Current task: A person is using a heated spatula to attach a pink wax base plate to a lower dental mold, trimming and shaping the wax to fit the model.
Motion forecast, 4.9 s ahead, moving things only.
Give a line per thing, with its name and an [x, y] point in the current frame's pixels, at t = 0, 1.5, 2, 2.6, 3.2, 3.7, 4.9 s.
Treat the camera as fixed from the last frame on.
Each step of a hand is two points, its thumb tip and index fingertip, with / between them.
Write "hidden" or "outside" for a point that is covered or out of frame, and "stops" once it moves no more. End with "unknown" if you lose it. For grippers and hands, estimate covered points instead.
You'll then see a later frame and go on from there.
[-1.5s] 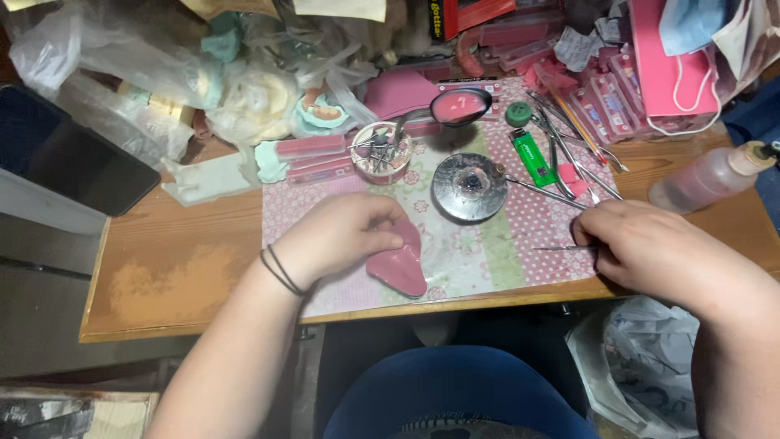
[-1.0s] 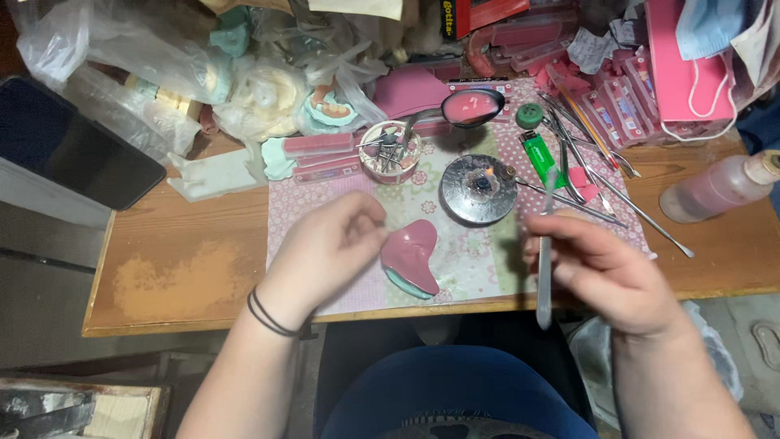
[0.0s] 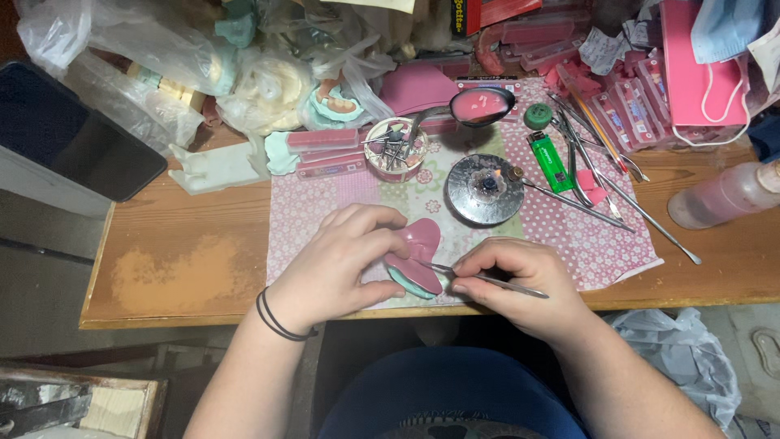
flat-handled metal scalpel: [487, 279] [493, 274] [518, 275] [493, 274] [498, 275] [505, 275] [506, 271]
right hand: [455, 287]/[461, 278] [467, 282]/[471, 276] [495, 283]/[495, 272] [474, 282]/[468, 271] [484, 283]/[479, 276] [489, 281]/[484, 275] [494, 280]/[488, 271]

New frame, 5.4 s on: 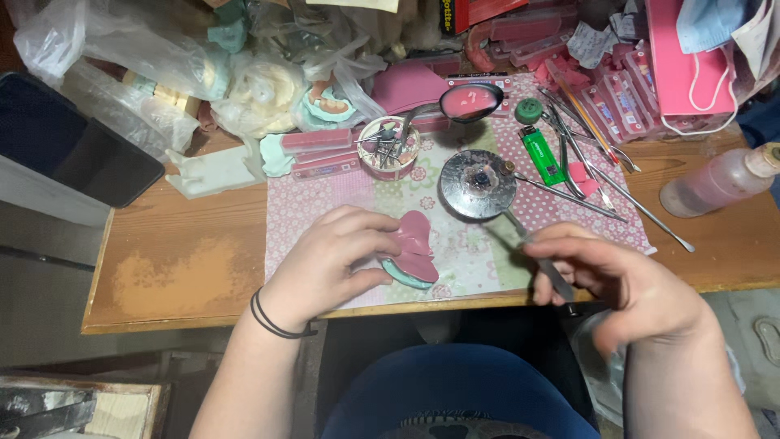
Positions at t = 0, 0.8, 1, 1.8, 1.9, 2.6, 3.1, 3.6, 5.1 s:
pink wax base plate: [413, 248] [412, 251] [411, 248] [401, 269] [400, 269] [402, 265] [399, 257] [391, 250] [397, 268]
flat-handled metal scalpel: [541, 260] [560, 249] stops
left hand: [396, 275]/[397, 252] [398, 274]/[402, 262] [398, 275]/[401, 261] [405, 250]/[404, 240] [400, 250]/[402, 240] [399, 249]/[403, 220] [405, 325]/[422, 258] [405, 294]/[410, 266] [386, 257]/[388, 228]
right hand: [609, 346]/[532, 251] [455, 272]/[431, 261] [449, 274]/[429, 274] [423, 286]/[414, 273] [424, 284]/[415, 275] [423, 283]/[422, 270] [427, 283]/[417, 263] [418, 283]/[410, 262] [422, 275]/[411, 266]

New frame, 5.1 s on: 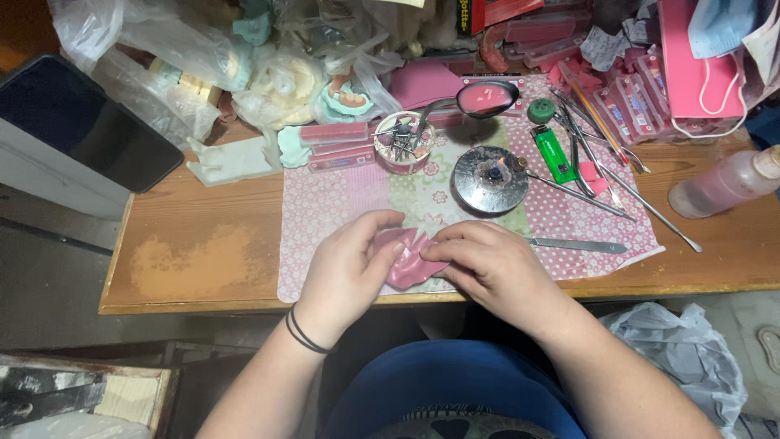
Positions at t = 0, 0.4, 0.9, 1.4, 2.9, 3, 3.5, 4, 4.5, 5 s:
pink wax base plate: [408, 259] [411, 258] [417, 259] [427, 250] [415, 232] stops
flat-handled metal scalpel: [568, 244] [568, 244] [568, 244] [568, 244] [491, 275] [481, 280] [467, 286] stops
left hand: [397, 248]/[400, 219] [401, 235]/[404, 227] [427, 264]/[414, 208] [431, 259]/[421, 210] [410, 238]/[399, 195] [408, 236]/[397, 194] [407, 238]/[398, 199] [411, 235]/[400, 197] [410, 240]/[399, 205] [407, 235]/[401, 205]
right hand: [433, 266]/[423, 257] [434, 262]/[424, 253] [444, 263]/[433, 254] [451, 249]/[442, 233] [460, 262]/[453, 249] [454, 269]/[445, 260] [439, 271]/[430, 265] [438, 275]/[429, 269] [439, 287]/[433, 271] [443, 283]/[441, 273]

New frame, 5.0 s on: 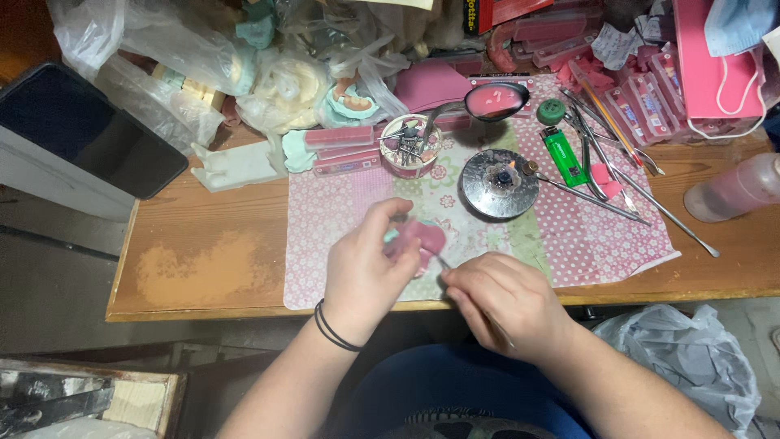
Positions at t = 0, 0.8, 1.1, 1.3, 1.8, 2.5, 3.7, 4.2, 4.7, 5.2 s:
pink wax base plate: [418, 241] [369, 219] [400, 229] [411, 232] [420, 236] [421, 237] [419, 237] [409, 232] [370, 219] [371, 219]
teal lower dental mold: [396, 241] [398, 224] [400, 232] [400, 230] [414, 230] [415, 231] [415, 229] [401, 228] [398, 223] [400, 220]
flat-handled metal scalpel: [473, 299] [510, 287] [499, 294] [489, 290] [486, 281] [487, 280] [491, 281] [527, 274] [523, 242] [533, 245]
left hand: [414, 240]/[407, 209] [390, 216]/[371, 184] [405, 228]/[384, 189] [413, 232]/[394, 193] [424, 242]/[412, 203] [419, 241]/[409, 203] [418, 239]/[406, 204] [412, 237]/[393, 197] [393, 222]/[366, 186] [388, 218]/[368, 190]
right hand: [452, 291]/[449, 280] [484, 279]/[487, 269] [464, 283]/[461, 272] [456, 282]/[452, 272] [455, 274]/[450, 270] [456, 271]/[453, 275] [461, 270]/[457, 277] [495, 269]/[480, 265] [525, 260]/[506, 257] [541, 248]/[521, 254]

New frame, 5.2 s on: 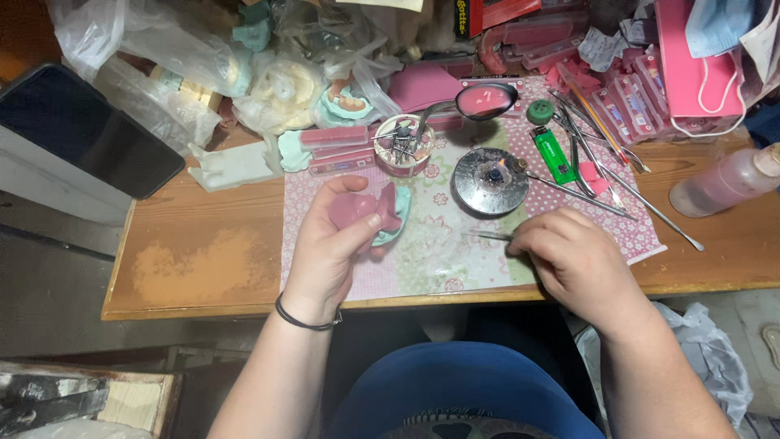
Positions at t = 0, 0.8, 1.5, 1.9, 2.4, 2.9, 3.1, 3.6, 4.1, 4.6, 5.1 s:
pink wax base plate: [366, 216] [369, 215] [368, 216] [368, 216] [371, 217] [367, 220] [367, 219] [367, 221] [367, 221] [375, 225] [400, 235]
teal lower dental mold: [395, 217] [398, 214] [396, 212] [396, 212] [399, 212] [400, 218] [400, 218] [398, 220] [399, 220] [403, 222] [404, 236]
flat-handled metal scalpel: [524, 240] [473, 274] [459, 274] [457, 276] [456, 279] [454, 281] [453, 280] [451, 285] [450, 284] [493, 285] [503, 279]
left hand: [383, 214]/[363, 188] [386, 214]/[366, 185] [388, 214]/[362, 185] [387, 216]/[361, 186] [390, 217]/[363, 188] [385, 222]/[364, 192] [384, 222]/[364, 192] [385, 223]/[365, 191] [384, 223]/[366, 194] [400, 228]/[374, 196] [413, 234]/[392, 204]
right hand: [532, 244]/[513, 249] [441, 273]/[434, 256] [427, 260]/[425, 251] [424, 260]/[420, 253] [424, 262]/[418, 256] [421, 268]/[412, 259] [419, 268]/[412, 259] [417, 270]/[413, 265] [417, 270]/[411, 265] [452, 273]/[450, 264] [462, 270]/[459, 257]

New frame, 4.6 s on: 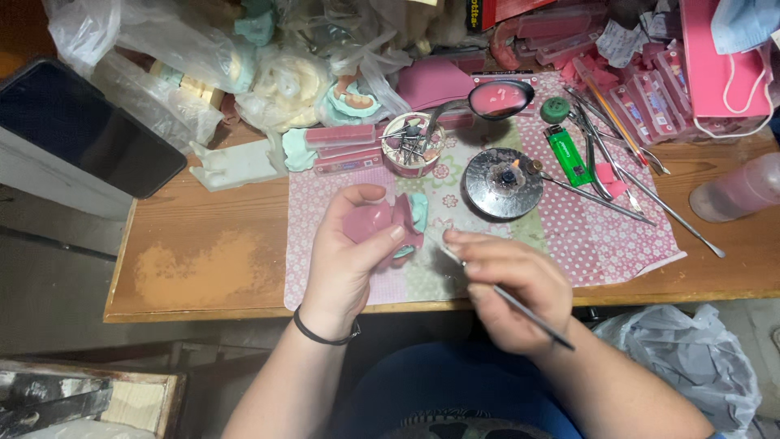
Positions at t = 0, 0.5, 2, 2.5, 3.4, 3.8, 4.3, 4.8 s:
pink wax base plate: [381, 228] [407, 238] [416, 237] [416, 239] [403, 239] [389, 230] [385, 228] [396, 218]
teal lower dental mold: [411, 226] [412, 239] [408, 237] [408, 237] [425, 233] [415, 232] [413, 228] [428, 210]
flat-handled metal scalpel: [507, 296] [517, 290] [489, 291] [483, 292] [516, 279] [572, 260] [557, 246] [577, 235]
translucent pink torch bottle: [737, 189] [737, 189] [737, 189] [737, 189] [737, 189] [737, 189] [737, 189] [763, 184]
left hand: [408, 233]/[381, 199] [421, 238]/[400, 207] [426, 245]/[410, 214] [422, 242]/[409, 214] [416, 241]/[398, 212] [407, 227]/[385, 202] [404, 226]/[383, 199] [408, 215]/[389, 190]
right hand: [464, 283]/[461, 273] [474, 280]/[471, 266] [467, 281]/[465, 279] [462, 281]/[461, 284] [489, 273]/[487, 269] [651, 368]/[552, 220] [553, 248]/[542, 242] [719, 199]/outside

